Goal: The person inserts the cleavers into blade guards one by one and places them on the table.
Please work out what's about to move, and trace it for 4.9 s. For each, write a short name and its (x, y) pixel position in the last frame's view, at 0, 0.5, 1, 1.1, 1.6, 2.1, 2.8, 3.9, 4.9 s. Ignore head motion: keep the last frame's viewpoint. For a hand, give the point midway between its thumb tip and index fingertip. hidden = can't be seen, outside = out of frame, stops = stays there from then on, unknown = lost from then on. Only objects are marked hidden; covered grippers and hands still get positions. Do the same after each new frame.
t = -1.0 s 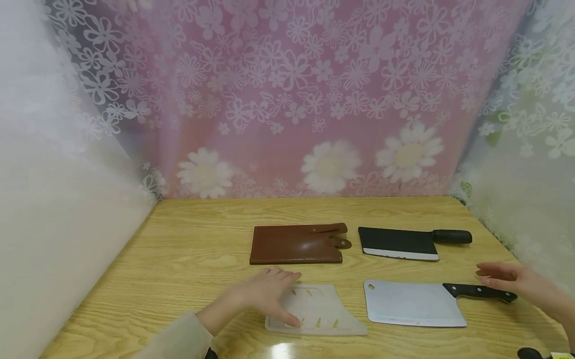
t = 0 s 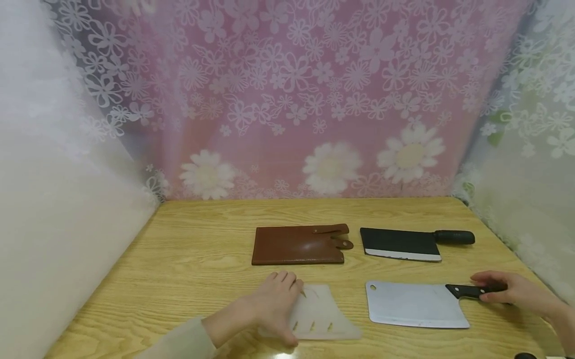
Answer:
translucent white plastic blade guard: (305, 313) (285, 297) (276, 271) (277, 269) (286, 271) (290, 274) (298, 278) (288, 280) (286, 294)
silver cleaver with black riveted handle: (431, 304) (431, 305) (427, 301) (418, 294) (391, 255) (375, 251) (377, 251) (370, 273) (366, 295)
left hand: (307, 309) (287, 294) (274, 269) (274, 267) (283, 269) (288, 272) (295, 274) (285, 278) (284, 287)
right hand: (481, 285) (477, 289) (471, 287) (466, 283) (440, 254) (425, 248) (426, 250) (415, 265) (410, 277)

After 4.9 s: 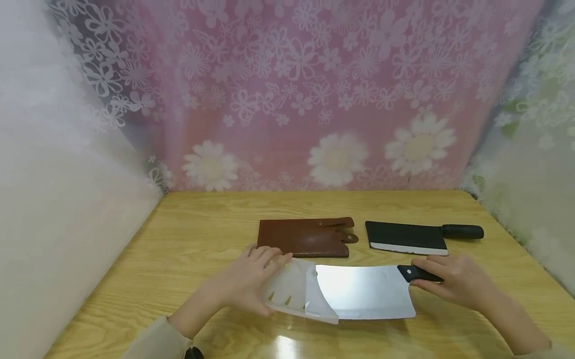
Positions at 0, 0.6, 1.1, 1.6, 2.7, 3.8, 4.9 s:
translucent white plastic blade guard: (290, 289) (280, 293) (274, 297) (290, 294) (305, 288) (308, 290) (326, 286)
silver cleaver with black riveted handle: (372, 291) (364, 298) (356, 304) (344, 298) (328, 290) (331, 291) (342, 287)
left hand: (288, 282) (279, 285) (273, 289) (286, 288) (300, 283) (303, 284) (317, 283)
right hand: (418, 275) (410, 285) (399, 291) (388, 289) (373, 280) (377, 282) (385, 277)

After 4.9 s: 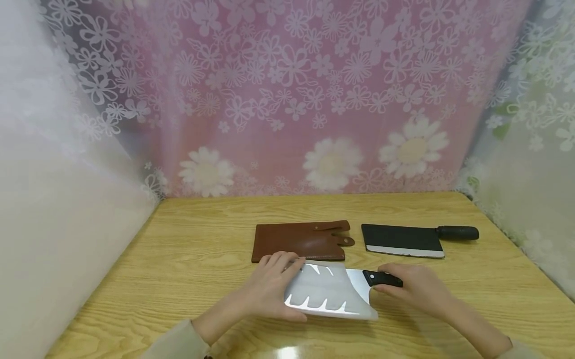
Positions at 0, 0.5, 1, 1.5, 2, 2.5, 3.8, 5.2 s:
translucent white plastic blade guard: (322, 290) (325, 294) (326, 303) stops
silver cleaver with black riveted handle: (338, 290) (340, 294) (340, 303) stops
brown leather blade sheath: (299, 241) (299, 241) (299, 241) (299, 241) (299, 241) (299, 243) (283, 246) (294, 250)
black-bladed cleaver: (413, 240) (413, 240) (413, 240) (413, 240) (413, 240) (414, 241) (414, 243) (404, 250)
left hand: (312, 286) (319, 290) (318, 299) (304, 269) (292, 235) (294, 241) (279, 245) (286, 249)
right hand: (380, 280) (386, 284) (382, 292) (409, 256) (454, 218) (460, 226) (449, 239) (447, 246)

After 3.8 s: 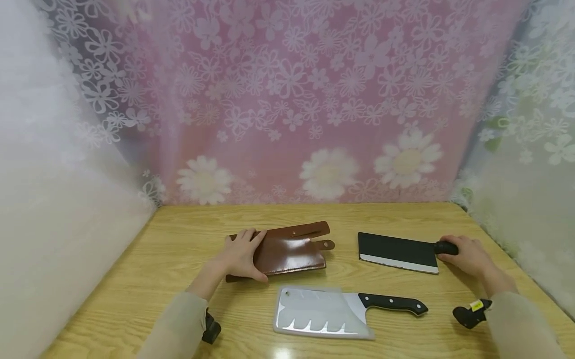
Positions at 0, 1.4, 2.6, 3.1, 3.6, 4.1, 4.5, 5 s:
brown leather blade sheath: (279, 253) (290, 257) (296, 261) (298, 265) (302, 264) (297, 262) (293, 263) (301, 263)
black-bladed cleaver: (409, 252) (398, 258) (387, 263) (373, 263) (374, 263) (372, 268) (366, 268) (364, 269)
left hand: (274, 253) (281, 257) (284, 261) (285, 263) (288, 265) (283, 264) (277, 264) (286, 264)
right hand: (443, 248) (441, 255) (428, 254) (413, 251) (416, 249) (414, 260) (412, 251) (402, 251)

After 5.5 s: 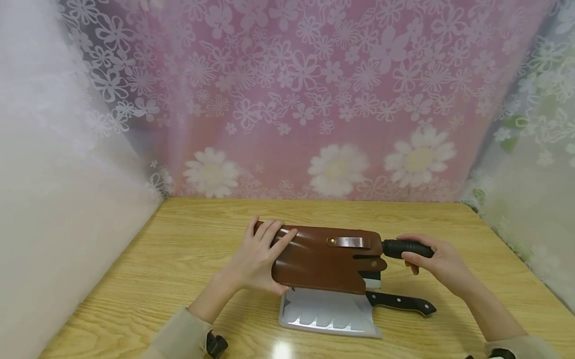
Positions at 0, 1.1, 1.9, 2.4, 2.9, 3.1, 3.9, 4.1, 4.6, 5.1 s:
brown leather blade sheath: (317, 258) (328, 262) (319, 257) (321, 260) (325, 262) (331, 265) (339, 257) (344, 253) (345, 251) (341, 256)
black-bladed cleaver: (367, 267) (376, 259) (366, 252) (367, 253) (370, 256) (377, 259) (382, 253) (384, 247) (387, 244) (384, 251)
left hand: (299, 259) (308, 262) (301, 259) (301, 263) (306, 264) (312, 265) (324, 256) (329, 251) (336, 249) (334, 254)
right hand: (405, 246) (399, 246) (395, 240) (396, 239) (397, 243) (403, 246) (402, 243) (404, 238) (404, 239) (400, 246)

